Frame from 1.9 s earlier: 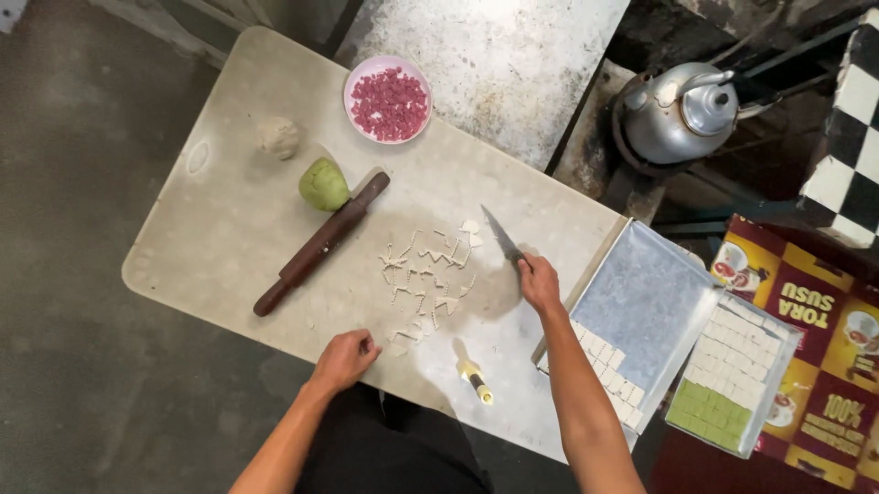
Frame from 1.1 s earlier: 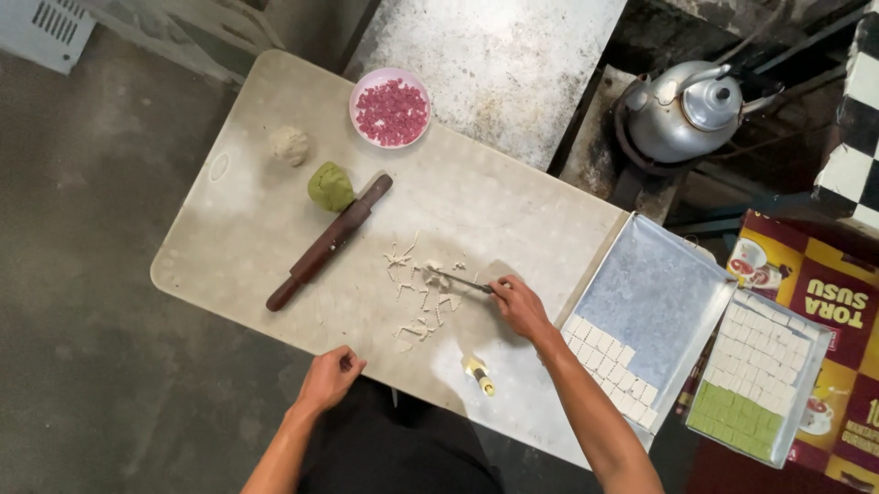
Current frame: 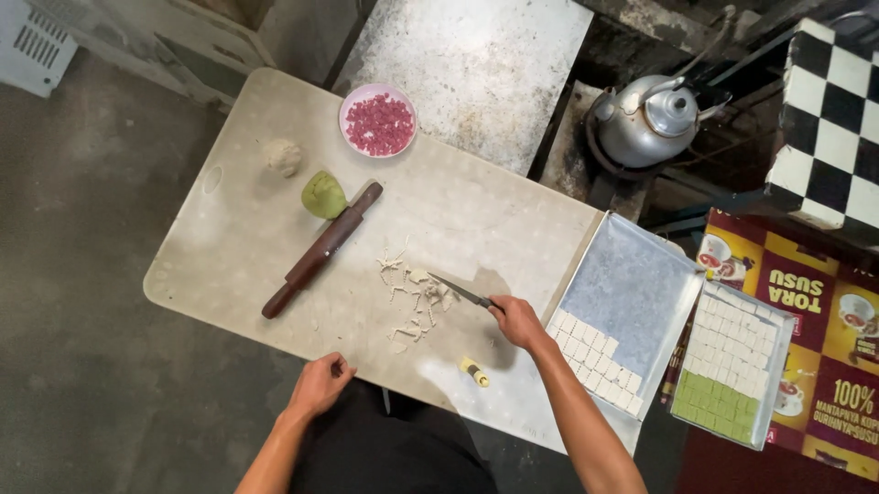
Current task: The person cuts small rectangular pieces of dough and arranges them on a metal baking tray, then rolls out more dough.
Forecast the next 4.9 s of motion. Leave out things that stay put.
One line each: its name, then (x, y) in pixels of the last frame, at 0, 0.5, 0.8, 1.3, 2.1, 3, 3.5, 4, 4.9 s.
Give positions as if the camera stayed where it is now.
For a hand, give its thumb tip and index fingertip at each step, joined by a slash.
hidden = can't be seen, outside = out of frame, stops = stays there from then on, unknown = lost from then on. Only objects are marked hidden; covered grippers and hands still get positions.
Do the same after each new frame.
kitchen knife with dark handle: (468, 295) (444, 308) (451, 346) (438, 333) (419, 365) (396, 373) (368, 365) (400, 338) (409, 331)
white dough scraps: (420, 294) (412, 298) (424, 298) (424, 293) (419, 288) (419, 284) (418, 280) (410, 282) (406, 283)
left hand: (354, 368)/(341, 374) (338, 351)/(325, 353) (311, 352)/(301, 352) (278, 348)/(266, 347) (279, 344)/(268, 344) (276, 344)/(265, 344) (278, 346)/(266, 345) (283, 345)/(273, 343) (289, 352)/(277, 352)
right hand: (490, 305)/(488, 301) (444, 336)/(448, 332) (438, 370)/(443, 368) (426, 353)/(431, 351) (401, 384)/(404, 385) (378, 395)/(381, 395) (360, 386)/(366, 384) (390, 357)/(399, 357) (413, 352)/(421, 353)

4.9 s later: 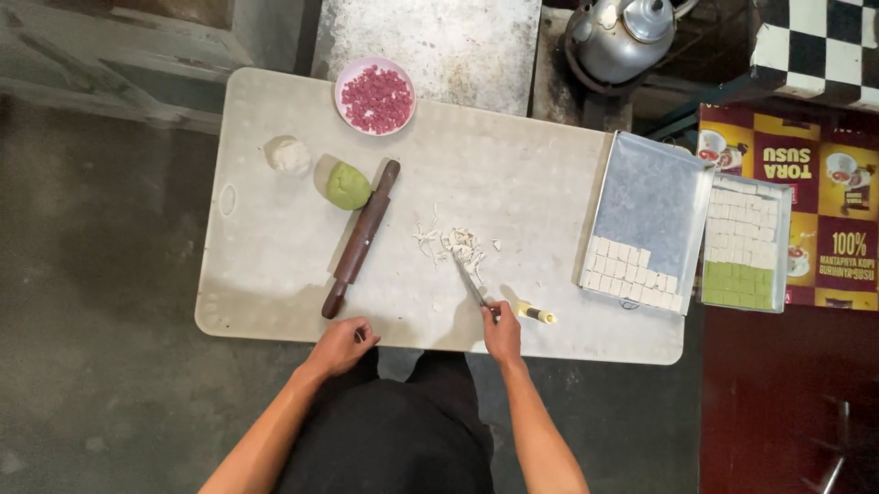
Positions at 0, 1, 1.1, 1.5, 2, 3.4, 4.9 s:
kitchen knife with dark handle: (474, 290) (421, 283) (422, 274) (477, 277) (478, 280) (463, 255) (566, 237)
left hand: (377, 337)/(364, 341) (361, 328)/(350, 331) (359, 329)/(349, 331) (347, 328)/(337, 329) (343, 330)/(331, 332) (338, 332)/(326, 334) (447, 309)/(436, 308)
right hand: (484, 308)/(490, 307) (433, 303)/(438, 298) (428, 297)/(433, 292) (475, 305)/(479, 304) (476, 303)/(484, 293) (462, 288)/(467, 272) (574, 242)/(545, 242)

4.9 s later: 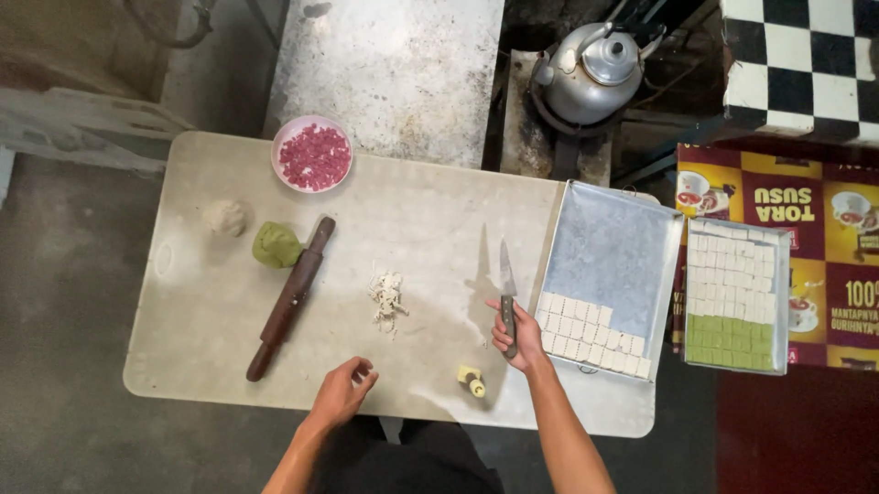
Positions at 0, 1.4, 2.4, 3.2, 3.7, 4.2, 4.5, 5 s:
kitchen knife with dark handle: (507, 295) (437, 312) (508, 278) (501, 279) stops
white dough scraps: (387, 299) (404, 295) (405, 293) (404, 307) (403, 300) (405, 293) (391, 295) (406, 308)
left hand: (375, 375)/(368, 373) (391, 337)/(373, 321) (391, 336)/(373, 319) (392, 332)/(372, 316) (391, 332)/(372, 316) (392, 337)/(372, 318) (388, 335)/(370, 318) (385, 334)/(368, 318)
right hand: (516, 300)/(488, 299) (462, 320)/(456, 306) (520, 302)/(526, 290) (396, 328)/(392, 281) (406, 298)/(398, 290) (410, 256)/(415, 245) (367, 296)/(391, 265) (392, 302)/(396, 279)

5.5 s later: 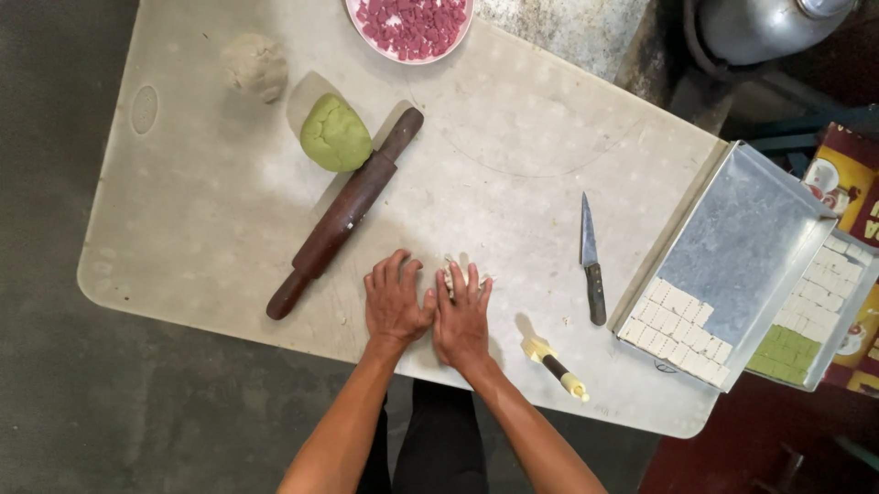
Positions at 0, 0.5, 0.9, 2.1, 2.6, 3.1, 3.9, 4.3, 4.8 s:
white dough scraps: (452, 283) (456, 282) (451, 276) hidden hidden hidden hidden (501, 304) (570, 318)
right hand: (436, 304)/(441, 271) (445, 303)/(470, 257) (451, 291)/(454, 267) (469, 204)/(490, 177) (454, 272)/(464, 240) (424, 229)/(434, 196) (441, 305)/(447, 276) (494, 318)/(508, 288) (572, 328)/(579, 308)

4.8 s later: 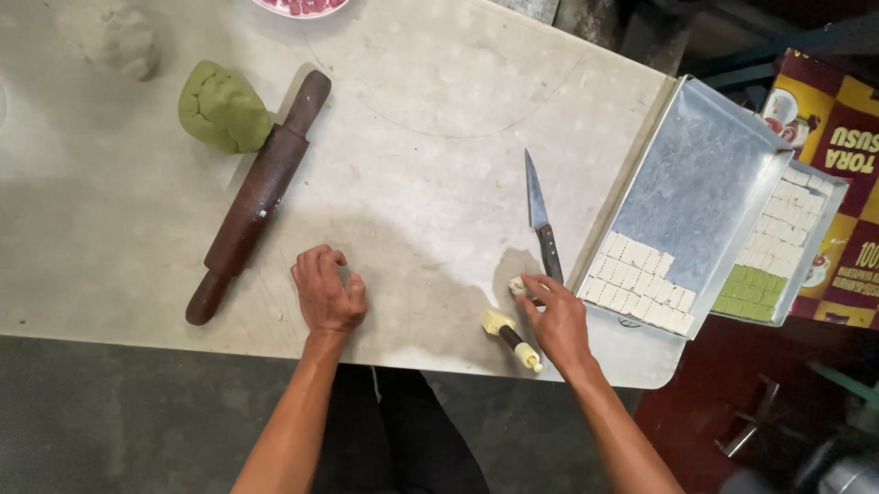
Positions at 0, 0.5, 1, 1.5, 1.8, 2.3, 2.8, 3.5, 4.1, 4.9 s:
white dough scraps: (518, 287) (534, 246) hidden hidden hidden hidden hidden (383, 168) (414, 211) hidden
right hand: (518, 299)/(524, 277) (536, 254)/(542, 234) (389, 223)/(401, 209) (378, 252)/(410, 213) (373, 141)/(406, 94) (380, 128)/(427, 90) (367, 141)/(410, 101) (386, 128)/(400, 100) (466, 176)/(426, 192) (418, 172)/(400, 207)

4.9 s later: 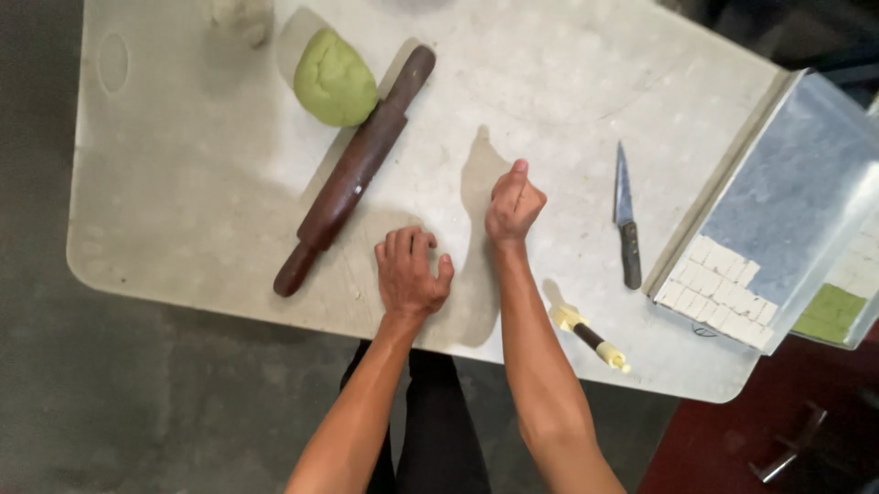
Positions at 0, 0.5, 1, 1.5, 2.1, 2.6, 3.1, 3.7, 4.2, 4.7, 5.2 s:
left hand: (449, 254)/(433, 246) (448, 258)/(431, 249) (451, 258)/(432, 250) (448, 252)/(429, 244) (440, 254)/(426, 245) (442, 253)/(427, 245) (442, 251)/(427, 243) (445, 254)/(427, 245) (437, 255)/(421, 247) stops
right hand: (524, 164)/(498, 199) (494, 142)/(520, 111) (491, 149)/(509, 112) (467, 153)/(518, 120) (485, 168)/(524, 140) (507, 167)/(537, 138) (478, 151)/(522, 121) (471, 174)/(515, 143) (444, 214)/(481, 178) (461, 178)/(498, 144) (458, 163)/(499, 126)

